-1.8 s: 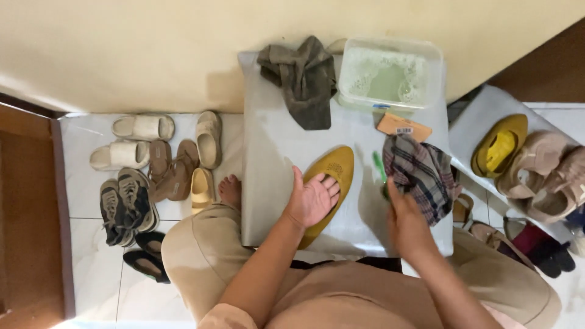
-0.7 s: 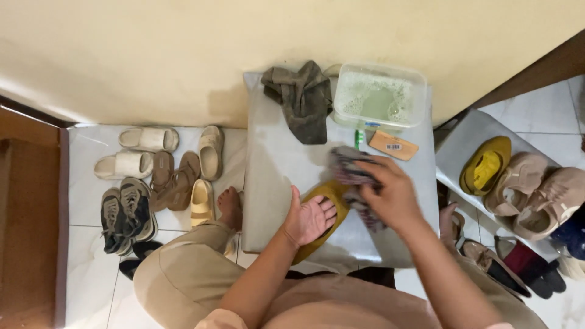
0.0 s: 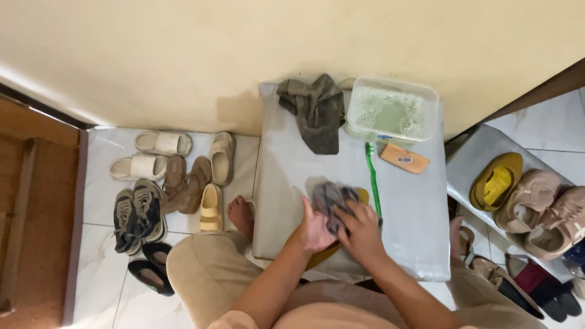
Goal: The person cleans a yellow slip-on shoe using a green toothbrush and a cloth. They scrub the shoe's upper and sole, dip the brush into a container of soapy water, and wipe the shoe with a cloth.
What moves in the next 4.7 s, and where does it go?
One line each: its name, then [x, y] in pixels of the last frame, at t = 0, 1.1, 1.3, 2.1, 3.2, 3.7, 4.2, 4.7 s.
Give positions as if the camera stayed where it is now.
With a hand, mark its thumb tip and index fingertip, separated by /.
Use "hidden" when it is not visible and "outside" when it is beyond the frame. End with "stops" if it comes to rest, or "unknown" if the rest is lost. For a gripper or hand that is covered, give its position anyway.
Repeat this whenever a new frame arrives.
yellow slip-on shoe: [331, 233] [328, 236] [328, 232] [330, 224] [329, 233] [331, 230] [328, 213] [331, 207]
plaid cloth: [335, 204] [332, 190] [335, 191] [356, 237] [337, 191] [339, 194] [348, 224] [394, 231]
left hand: [299, 192]/[345, 195] [302, 190]/[343, 192] [300, 191]/[345, 196] [303, 192]/[351, 208] [302, 188]/[351, 205] [301, 188]/[355, 199] [303, 184]/[337, 195] [359, 222]/[332, 220]
right hand: [340, 225]/[334, 208] [328, 204]/[323, 188] [332, 208]/[329, 190] [355, 259]/[347, 239] [329, 207]/[330, 190] [336, 211]/[336, 197] [348, 243]/[346, 232] [382, 241]/[386, 231]

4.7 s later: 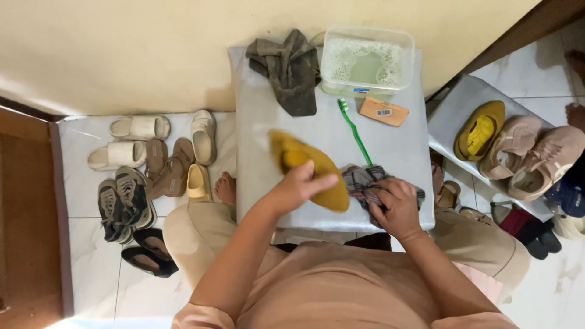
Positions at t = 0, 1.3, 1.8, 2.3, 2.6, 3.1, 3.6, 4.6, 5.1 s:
yellow slip-on shoe: [309, 170] [314, 159] [312, 169] [312, 161] [310, 172] [312, 168] [315, 163] [320, 173] [311, 177]
plaid cloth: [378, 190] [316, 197] [337, 151] [324, 176] [333, 148] [318, 161] [321, 179] [371, 190] [370, 188]
left hand: [337, 181]/[312, 183] [312, 204]/[295, 174] [321, 208]/[290, 176] [318, 207]/[291, 176] [318, 208]/[291, 176] [318, 208]/[292, 177] [318, 209]/[293, 176] [326, 141]/[328, 140] [280, 152]/[278, 139]
right hand: [366, 201]/[370, 191] [315, 211]/[307, 193] [325, 154]/[318, 141] [317, 211]/[307, 176] [317, 151]/[317, 143] [316, 145]/[328, 139] [329, 185]/[310, 172] [372, 203]/[367, 180] [374, 198]/[367, 180]

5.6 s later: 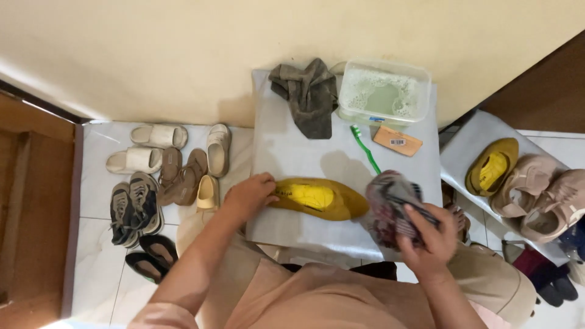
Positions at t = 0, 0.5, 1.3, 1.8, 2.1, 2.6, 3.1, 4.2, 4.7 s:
green toothbrush: [369, 155] [369, 155] [369, 155] [369, 155] [369, 155] [371, 162] [368, 157] [412, 125] [427, 101]
plaid cloth: [395, 208] [391, 204] [378, 213] [382, 212] [379, 211] [387, 222] stops
left hand: [274, 198]/[271, 192] [288, 227]/[283, 217] [336, 202]/[330, 189] [331, 191]/[330, 185] [328, 181]/[335, 181] [310, 164]/[331, 176] [307, 163]/[321, 185] [310, 156]/[330, 180] [308, 156]/[329, 178]
right hand: [404, 229]/[408, 206] [399, 226]/[401, 202] [377, 229]/[374, 212] [379, 226]/[375, 210] [369, 224]/[380, 194] [381, 190]/[381, 172] [396, 168]/[388, 157] [428, 126]/[426, 130] [442, 137]/[432, 100]

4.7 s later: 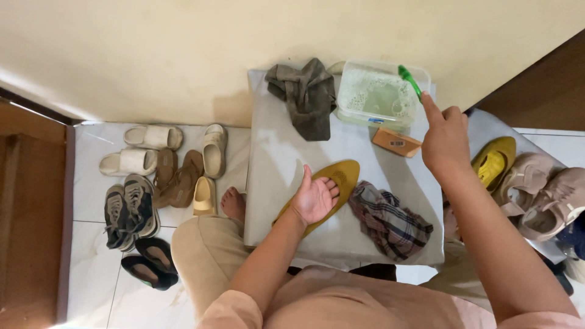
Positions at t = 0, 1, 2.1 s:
green toothbrush: [421, 95] [418, 117] [371, 178]
right hand: [438, 132]/[427, 94] [424, 140]/[424, 112] [380, 187]/[371, 173]

